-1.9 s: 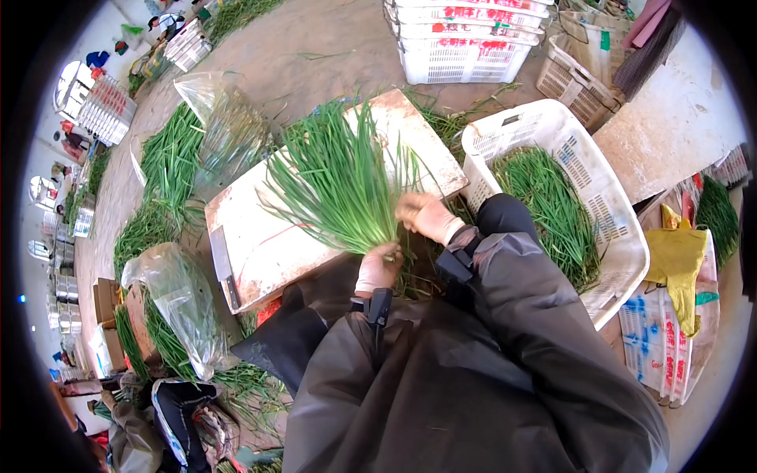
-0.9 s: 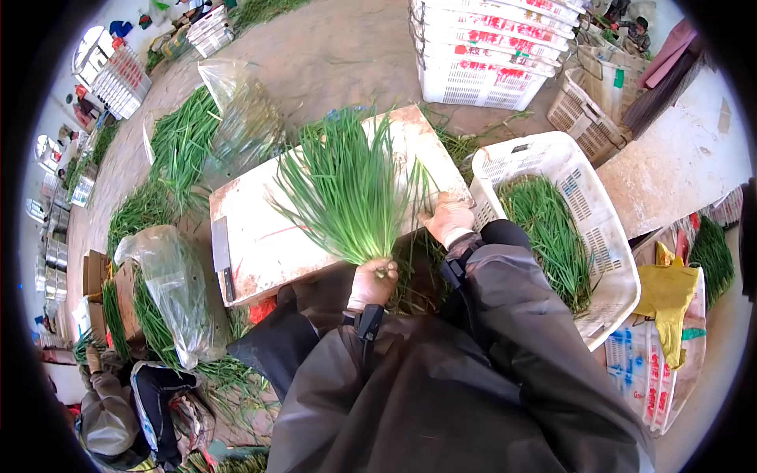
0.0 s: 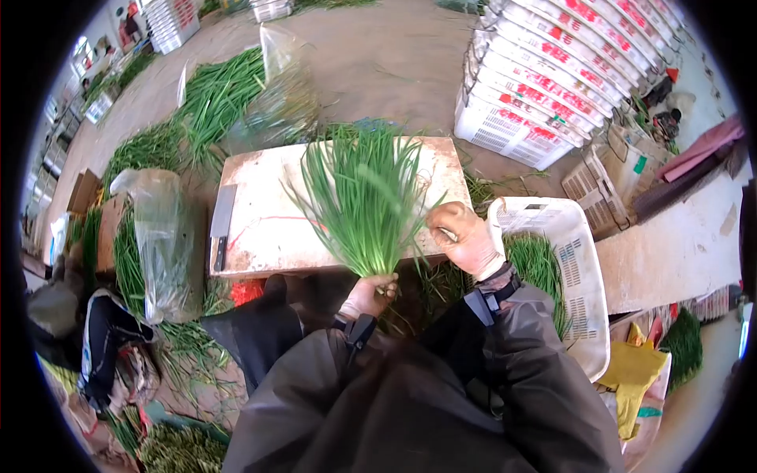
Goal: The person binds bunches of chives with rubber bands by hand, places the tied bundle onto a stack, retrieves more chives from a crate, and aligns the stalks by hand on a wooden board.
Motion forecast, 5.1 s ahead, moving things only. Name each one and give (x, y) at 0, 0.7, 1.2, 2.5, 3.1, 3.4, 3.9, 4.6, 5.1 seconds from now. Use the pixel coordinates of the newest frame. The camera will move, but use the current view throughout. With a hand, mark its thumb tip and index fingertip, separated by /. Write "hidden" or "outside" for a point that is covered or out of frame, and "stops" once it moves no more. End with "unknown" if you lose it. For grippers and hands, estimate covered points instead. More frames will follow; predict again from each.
bunch of green chives: (367, 210) (364, 212) (359, 212) (356, 215) (357, 212) (356, 212) (362, 206) (360, 209) (379, 201)
left hand: (390, 277)/(395, 274) (391, 275)/(391, 273) (384, 276)/(386, 275) (386, 280)/(389, 278) (374, 269)/(385, 267) (379, 276)/(382, 279) (380, 277)/(383, 278) (384, 274)/(387, 275) (390, 286)/(383, 284)
right hand: (435, 234)/(433, 228) (433, 279)/(434, 277) (413, 311)/(415, 307) (468, 242)/(467, 242) (381, 268)/(384, 261) (395, 258)/(389, 257) (429, 193)/(428, 183) (434, 230)/(435, 232) (368, 270)/(370, 256)

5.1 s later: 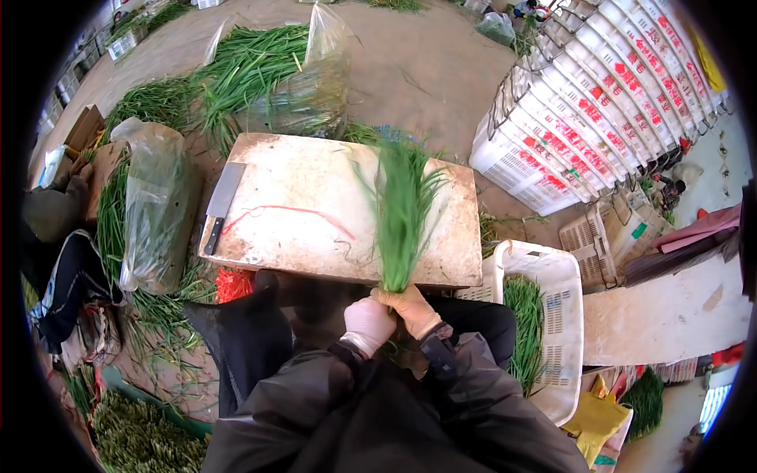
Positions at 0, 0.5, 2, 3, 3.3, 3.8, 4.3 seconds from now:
bunch of green chives: (400, 222) (426, 231) (442, 242) (450, 243) (449, 243) (445, 247) (457, 251)
left hand: (392, 310)/(385, 306) (401, 304)/(391, 295) (374, 342)/(366, 333) (362, 281)/(364, 282) (359, 343)/(353, 332) (446, 287)/(449, 270) (351, 301)/(353, 298)
right hand: (376, 292)/(378, 276) (425, 281)/(412, 281) (433, 287)/(419, 285) (439, 287)/(428, 286) (435, 286)/(424, 286) (415, 301)/(405, 295) (444, 292)/(431, 290)

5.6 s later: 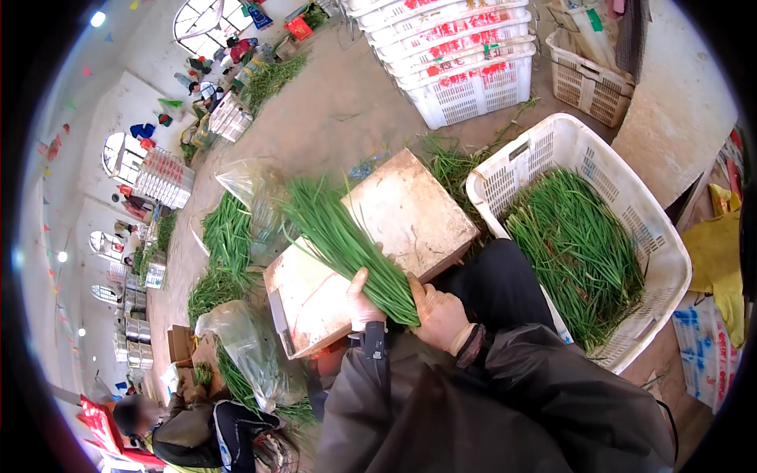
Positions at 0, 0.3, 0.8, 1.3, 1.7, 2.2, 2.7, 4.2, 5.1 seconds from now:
bunch of green chives: (348, 251) (298, 216) (296, 213) (287, 217) (286, 220) (301, 298) (331, 323) (345, 322) (351, 315)
left hand: (363, 270)/(375, 247) (359, 251)/(340, 224) (380, 245)/(355, 227) (362, 243)/(350, 229) (357, 252)/(344, 236) (353, 323)/(349, 313) (344, 331)/(349, 321) (340, 336)/(363, 328) (351, 339)/(374, 322)
right hand: (412, 321)/(414, 274) (374, 295)/(379, 232) (373, 262)/(365, 215) (364, 268)/(357, 221) (355, 276)/(355, 230) (364, 364)/(359, 311) (366, 346)/(369, 322) (379, 338)/(387, 332) (360, 284)/(366, 286)

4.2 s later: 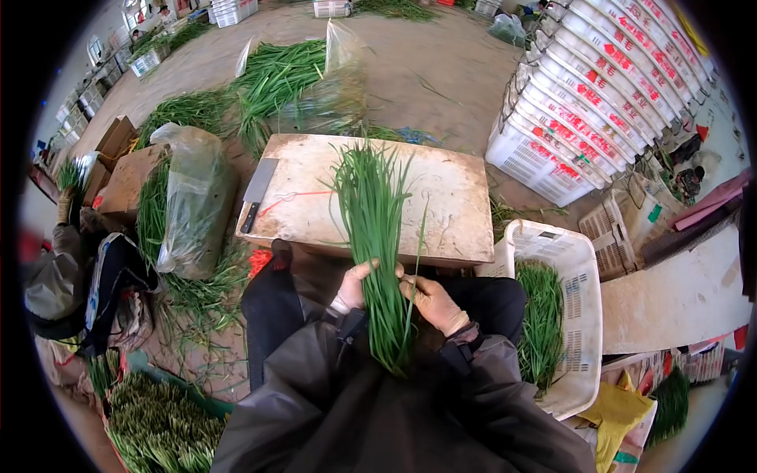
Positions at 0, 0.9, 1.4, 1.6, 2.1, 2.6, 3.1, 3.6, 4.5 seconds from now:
bunch of green chives: (378, 248) (398, 247) (391, 250) (397, 250) (400, 251) (404, 253) (388, 245) (381, 244) (367, 241)
left hand: (371, 259)/(396, 267) (389, 270)/(417, 269) (385, 267)/(409, 267) (386, 266)/(422, 266) (386, 262)/(422, 260) (388, 264)/(422, 264) (370, 245)/(399, 249) (349, 230)/(386, 227) (372, 259)/(391, 237)
right hand: (402, 286)/(400, 284) (428, 229)/(427, 234) (428, 236)/(427, 215) (408, 244)/(409, 219) (424, 234)/(422, 216) (425, 227)/(426, 217) (418, 274)/(396, 253) (383, 305)/(388, 273) (397, 291)/(402, 273)

